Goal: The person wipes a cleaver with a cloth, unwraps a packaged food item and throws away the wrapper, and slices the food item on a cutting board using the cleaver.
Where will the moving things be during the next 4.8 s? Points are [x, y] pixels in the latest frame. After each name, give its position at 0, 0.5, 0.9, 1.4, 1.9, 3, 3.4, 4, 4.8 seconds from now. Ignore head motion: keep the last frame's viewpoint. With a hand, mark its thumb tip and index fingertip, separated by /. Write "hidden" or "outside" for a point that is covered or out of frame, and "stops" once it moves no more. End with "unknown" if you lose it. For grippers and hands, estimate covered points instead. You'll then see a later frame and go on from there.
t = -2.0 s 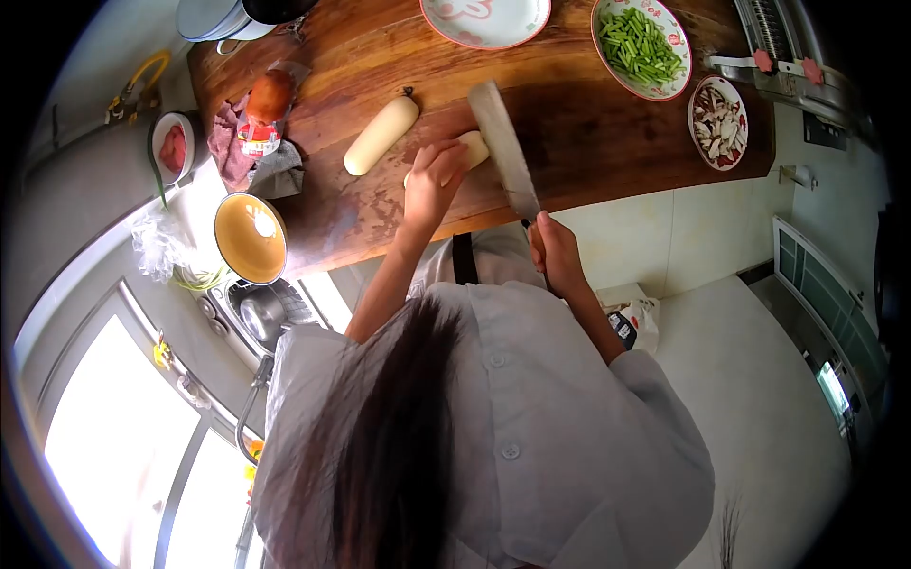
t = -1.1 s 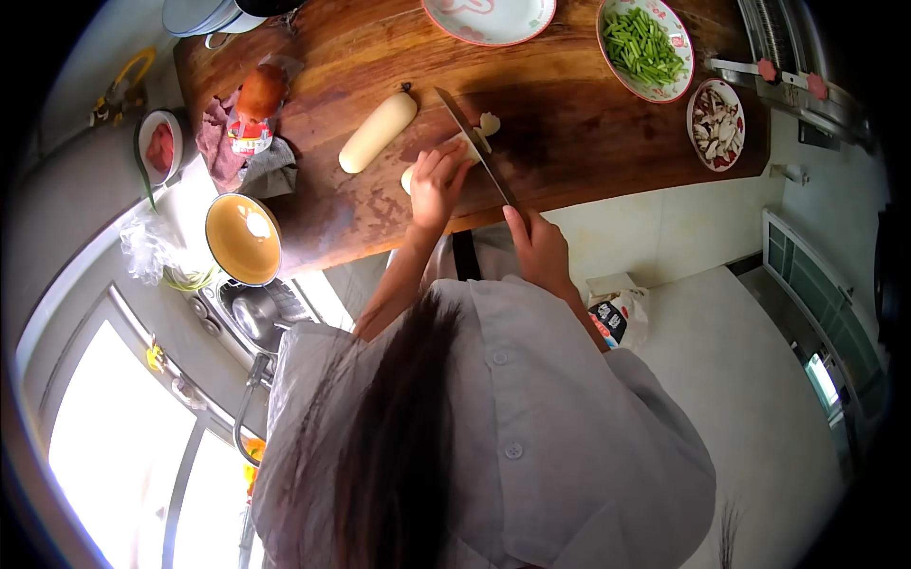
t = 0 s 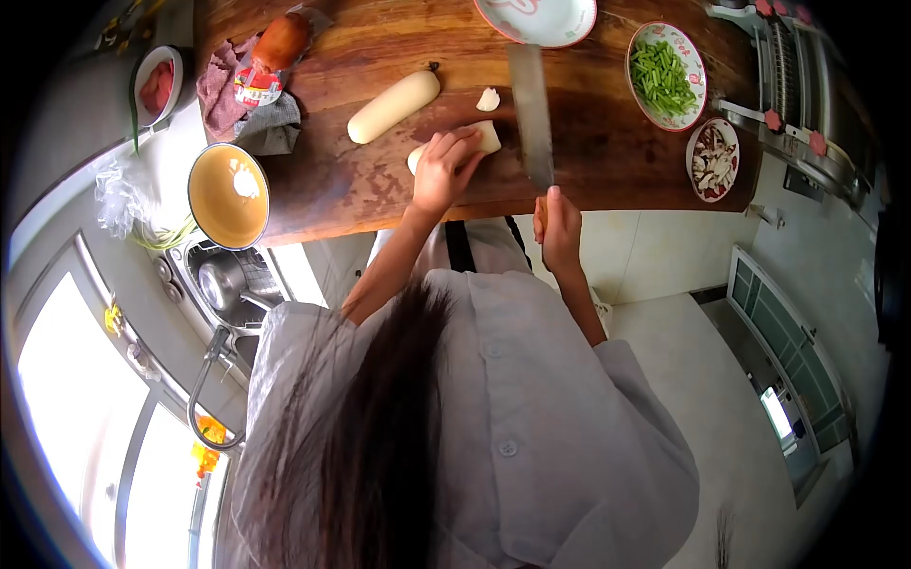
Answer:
steel cleaver: [532, 119] [503, 153] [509, 166] [530, 186] [534, 147] [513, 131] [502, 139] [483, 155] [486, 153]
pale food log with a cut end: [455, 148] [458, 168] [458, 168] [458, 168] [477, 143] [435, 124] [437, 123] [449, 127] [453, 129]
pale half-moon food slice: hidden [516, 122] [518, 126] [503, 80] stops
left hand: [479, 154]/[480, 135] [509, 127]/[519, 112] [514, 122]/[516, 117] [500, 82]/[503, 72] [474, 164]/[475, 122] [465, 168]/[459, 139] [464, 162]/[467, 148] stops
right hand: [552, 188]/[541, 218] [515, 203]/[540, 209] [519, 212]/[543, 215] [546, 250]/[560, 260] [545, 217]/[537, 242] [552, 201]/[540, 215] [547, 206]/[543, 226] [528, 231]/[536, 235] [521, 227]/[529, 232]

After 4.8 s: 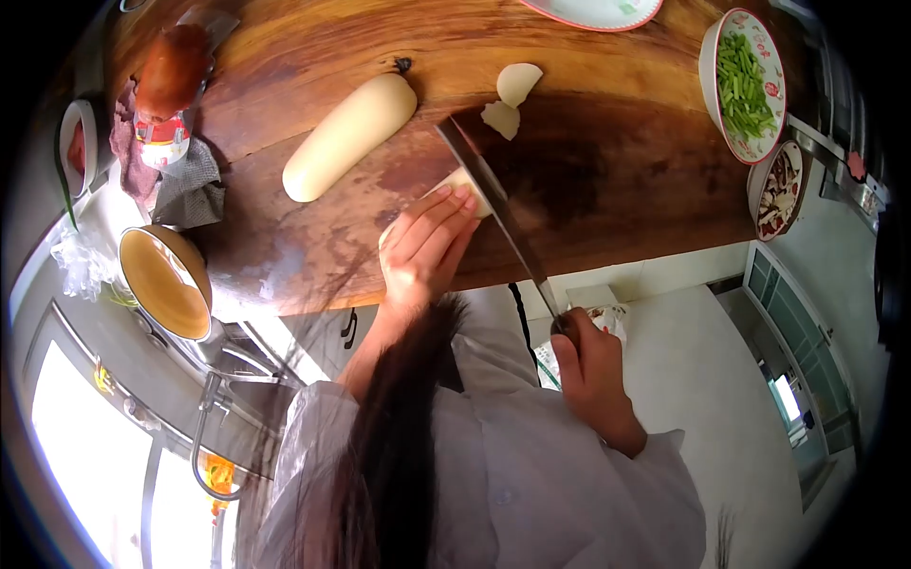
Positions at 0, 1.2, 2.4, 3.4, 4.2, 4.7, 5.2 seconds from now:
steel cleaver: [498, 206] [510, 204] [530, 183] [591, 190] [519, 201] [515, 194] [510, 185]
left hand: [465, 219]/[469, 204] [465, 222]/[465, 206] [462, 229]/[460, 211] [422, 231]/[437, 209] [459, 230]/[467, 215] stops
right hand: [552, 337]/[562, 335] [560, 336]/[565, 337] [571, 324]/[564, 318] [579, 328]/[582, 319] [576, 327]/[571, 341] [572, 324]/[572, 337] [553, 303]/[552, 314]

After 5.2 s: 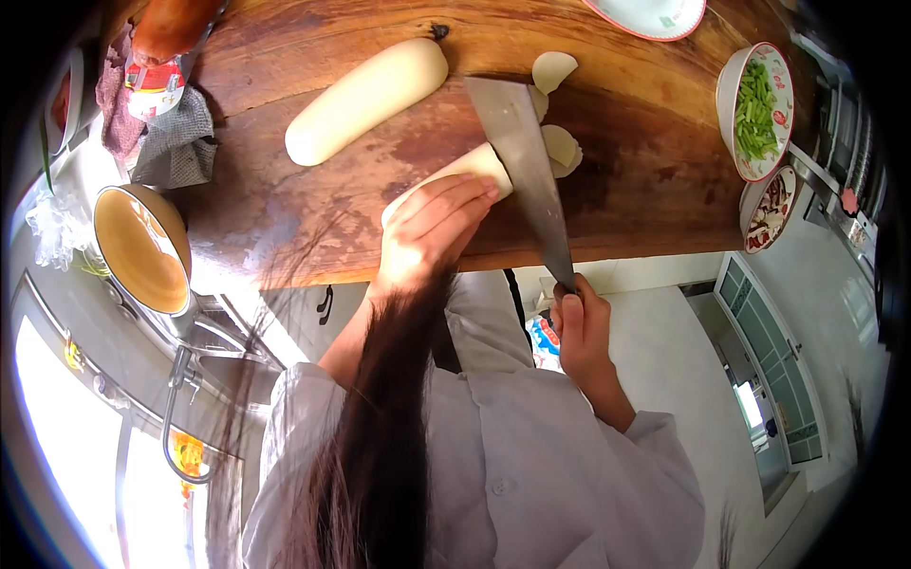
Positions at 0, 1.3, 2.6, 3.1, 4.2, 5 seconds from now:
steel cleaver: [527, 171] [530, 181] [566, 183] [552, 239] [537, 186] [506, 190]
pale food log with a cut end: [448, 189] [447, 191] [453, 191] [410, 228] [446, 193] [455, 194]
left hand: [478, 207]/[487, 193] [466, 211]/[477, 199] [469, 210]/[477, 197] [526, 248]/[557, 193] [476, 205]/[483, 181] [476, 208]/[486, 187]
right hand: [561, 293]/[555, 304] [577, 314]/[566, 323] [568, 298]/[574, 290] [551, 316]/[584, 295] [597, 306]/[586, 338] [549, 303]/[556, 308]

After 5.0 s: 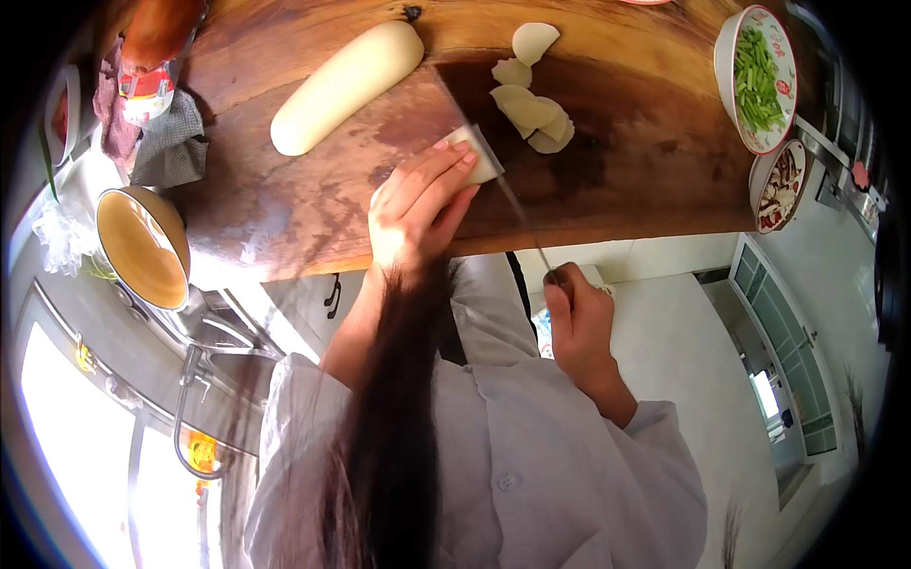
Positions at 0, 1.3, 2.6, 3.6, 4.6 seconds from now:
steel cleaver: [495, 168] [540, 185] [507, 153] [521, 174] [504, 171]
pale food log with a cut end: [440, 174] [465, 193] [433, 174] stops
left hand: [464, 188]/[470, 163] [440, 187]/[415, 141] [459, 185]/[456, 165] stops
right hand: [545, 284]/[554, 291] [574, 308]/[580, 305] [574, 294]/[570, 318] [580, 300]/[578, 323] [544, 283]/[552, 289]

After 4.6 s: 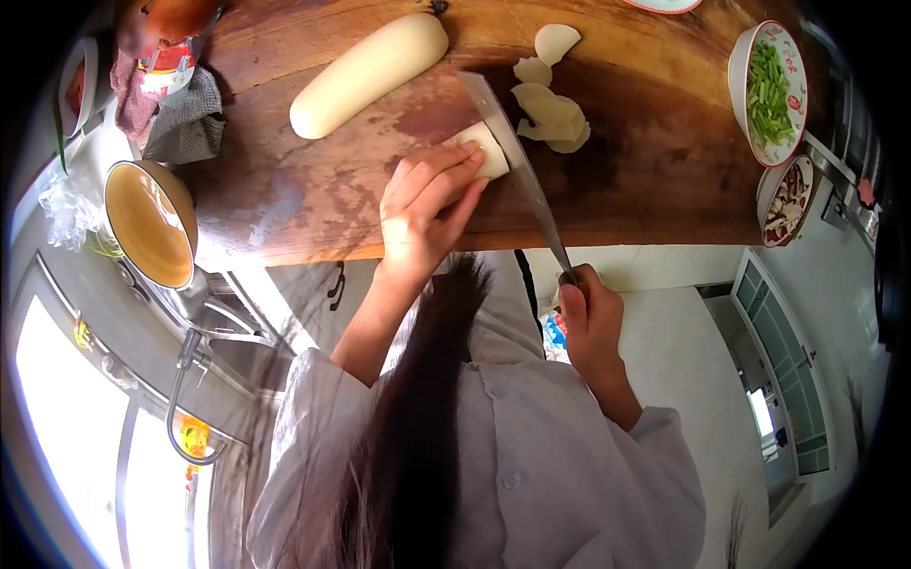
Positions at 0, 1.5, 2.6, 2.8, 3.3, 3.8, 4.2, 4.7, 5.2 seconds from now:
steel cleaver: [520, 168] [551, 146] [521, 143] [523, 158] [511, 145] [543, 153] [553, 162] [532, 222] [658, 174]
pale food log with a cut end: [453, 165] [448, 168] [444, 167] [444, 167] [439, 166] [446, 165] [445, 168] [438, 175] [427, 185]
left hand: [473, 179]/[477, 158] [468, 189]/[476, 164] [475, 180]/[476, 165] [474, 180]/[476, 166] [476, 177]/[477, 164] [476, 182]/[478, 167] [461, 186]/[459, 169] [530, 227]/[533, 167] [493, 176]/[515, 150]
right hand: [554, 280]/[561, 288] [606, 287]/[586, 308] [583, 285]/[578, 308] [581, 288]/[579, 311] [562, 270]/[562, 290] [579, 277]/[568, 296] [572, 288]/[579, 286] [540, 308]/[574, 285] [618, 306]/[593, 296]

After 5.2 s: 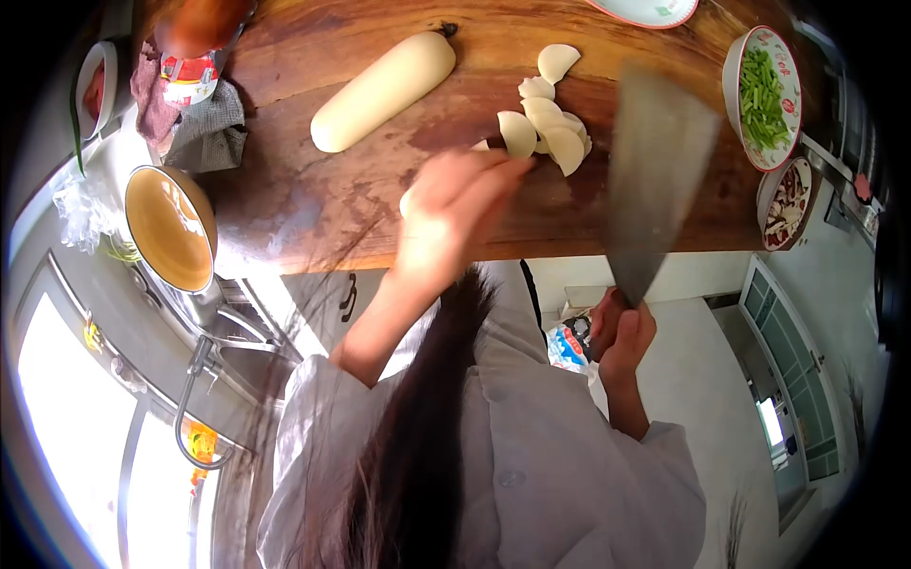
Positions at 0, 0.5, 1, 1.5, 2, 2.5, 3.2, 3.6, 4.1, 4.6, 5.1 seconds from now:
steel cleaver: [655, 182] [683, 191] [677, 188] [591, 172] [526, 172] [520, 190] [506, 176] [544, 180] [527, 185] [521, 184] [509, 180]
pale food log with a cut end: [441, 185] [441, 185] [441, 185] [464, 179] [455, 176] [455, 172] [446, 166] [458, 204] [454, 221] [447, 215] [440, 209]
pale half-moon food slice: [565, 149] [577, 125] [578, 126] [566, 110] [556, 95] stops
left hand: [500, 188]/[520, 163] [560, 128]/[571, 111] [549, 133]/[568, 108] [483, 197]/[471, 165] [480, 195]/[479, 178] [477, 193]/[477, 177] [476, 193]/[476, 175] [478, 200]/[476, 179] [476, 204]/[466, 181] unknown
right hand: [619, 308]/[597, 301] [653, 319]/[613, 299] [649, 316]/[608, 299] [615, 305]/[593, 319] [584, 303]/[573, 319] [577, 314]/[579, 328] [539, 288]/[547, 293] [577, 301]/[565, 315] [584, 299]/[568, 331] [583, 293]/[571, 326] [552, 281]/[556, 306]

